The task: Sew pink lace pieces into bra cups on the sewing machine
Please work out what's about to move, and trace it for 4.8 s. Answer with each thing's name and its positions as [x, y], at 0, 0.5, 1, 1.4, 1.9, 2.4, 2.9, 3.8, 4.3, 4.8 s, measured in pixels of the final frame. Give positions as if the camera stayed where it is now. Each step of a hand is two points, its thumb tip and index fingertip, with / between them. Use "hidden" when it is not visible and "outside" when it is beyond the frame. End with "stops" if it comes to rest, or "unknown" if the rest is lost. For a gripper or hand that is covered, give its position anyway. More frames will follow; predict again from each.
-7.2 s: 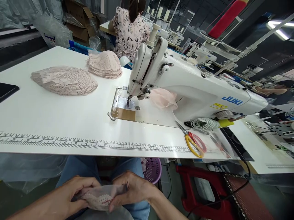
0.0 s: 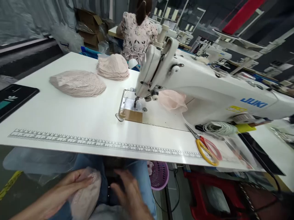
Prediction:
pink lace and mesh bra cup: [86, 194] [107, 185] [105, 193] [103, 200] [103, 200] [104, 200] [105, 196] [105, 199] [102, 203] [105, 203]
left hand: [96, 175]/[95, 174] [91, 168]/[95, 166] [102, 194]/[93, 198] [98, 203]/[93, 204] [103, 200]/[95, 204] [100, 201]/[100, 199] [102, 197]/[100, 199] [101, 200]/[106, 205] [92, 204]/[103, 205] [92, 204]/[97, 211]
right hand: [109, 188]/[109, 171] [107, 177]/[103, 180] [110, 205]/[113, 189] [108, 205]/[114, 196] [105, 208]/[114, 201] [106, 205]/[114, 194] [108, 194]/[110, 186] [116, 198]/[115, 192] [110, 207]/[114, 197] [116, 199]/[120, 194]

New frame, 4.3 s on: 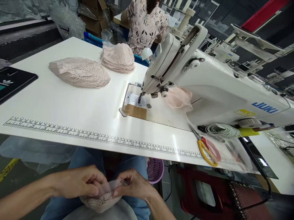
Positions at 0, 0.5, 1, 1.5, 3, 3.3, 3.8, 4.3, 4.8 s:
pink lace and mesh bra cup: [104, 197] [106, 197] [110, 195] [110, 194] [106, 204] [106, 205] [111, 205] [112, 206] [109, 205]
left hand: [94, 198]/[104, 199] [93, 197]/[98, 205] [102, 201]/[105, 200] [103, 205]/[98, 197] [102, 205]/[97, 201] [105, 204]/[97, 199] [96, 213]/[97, 209] [91, 211]/[101, 210] [90, 207]/[114, 200]
right hand: [112, 202]/[115, 192] [119, 195]/[121, 189] [118, 198]/[121, 190] [112, 204]/[117, 194] [105, 209]/[110, 203] [107, 207]/[110, 206] [116, 206]/[116, 203] [128, 205]/[125, 201] [129, 197]/[124, 192]

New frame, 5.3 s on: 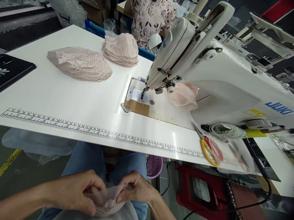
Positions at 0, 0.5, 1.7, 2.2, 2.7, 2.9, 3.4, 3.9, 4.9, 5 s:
pink lace and mesh bra cup: [108, 202] [109, 206] hidden [110, 194] [112, 195] [112, 193] [111, 197] [110, 198] [109, 192] [110, 191]
left hand: [90, 212]/[103, 203] [93, 212]/[106, 211] unknown

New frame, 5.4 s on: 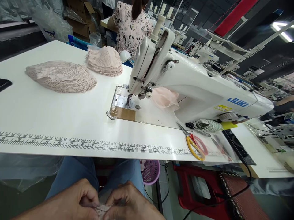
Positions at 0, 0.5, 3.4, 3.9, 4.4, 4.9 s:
pink lace and mesh bra cup: [102, 210] [101, 208] [105, 58] [107, 67] [99, 66] [99, 66]
left hand: [93, 215]/[91, 208] [99, 212]/[92, 212] [96, 41]/[92, 35] [117, 68]/[119, 64] [80, 68]/[84, 61] [50, 87]/[62, 85]

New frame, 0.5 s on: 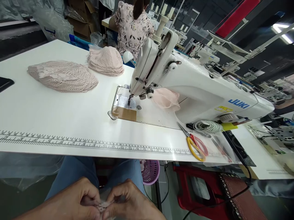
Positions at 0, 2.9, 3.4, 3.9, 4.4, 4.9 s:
pink lace and mesh bra cup: [102, 208] [106, 58] [108, 67] [101, 66] stops
left hand: [100, 212]/[92, 211] [98, 41]/[94, 35] [119, 68]/[120, 64] [82, 68]/[85, 61] [52, 86]/[64, 85] [42, 99]/[50, 97]

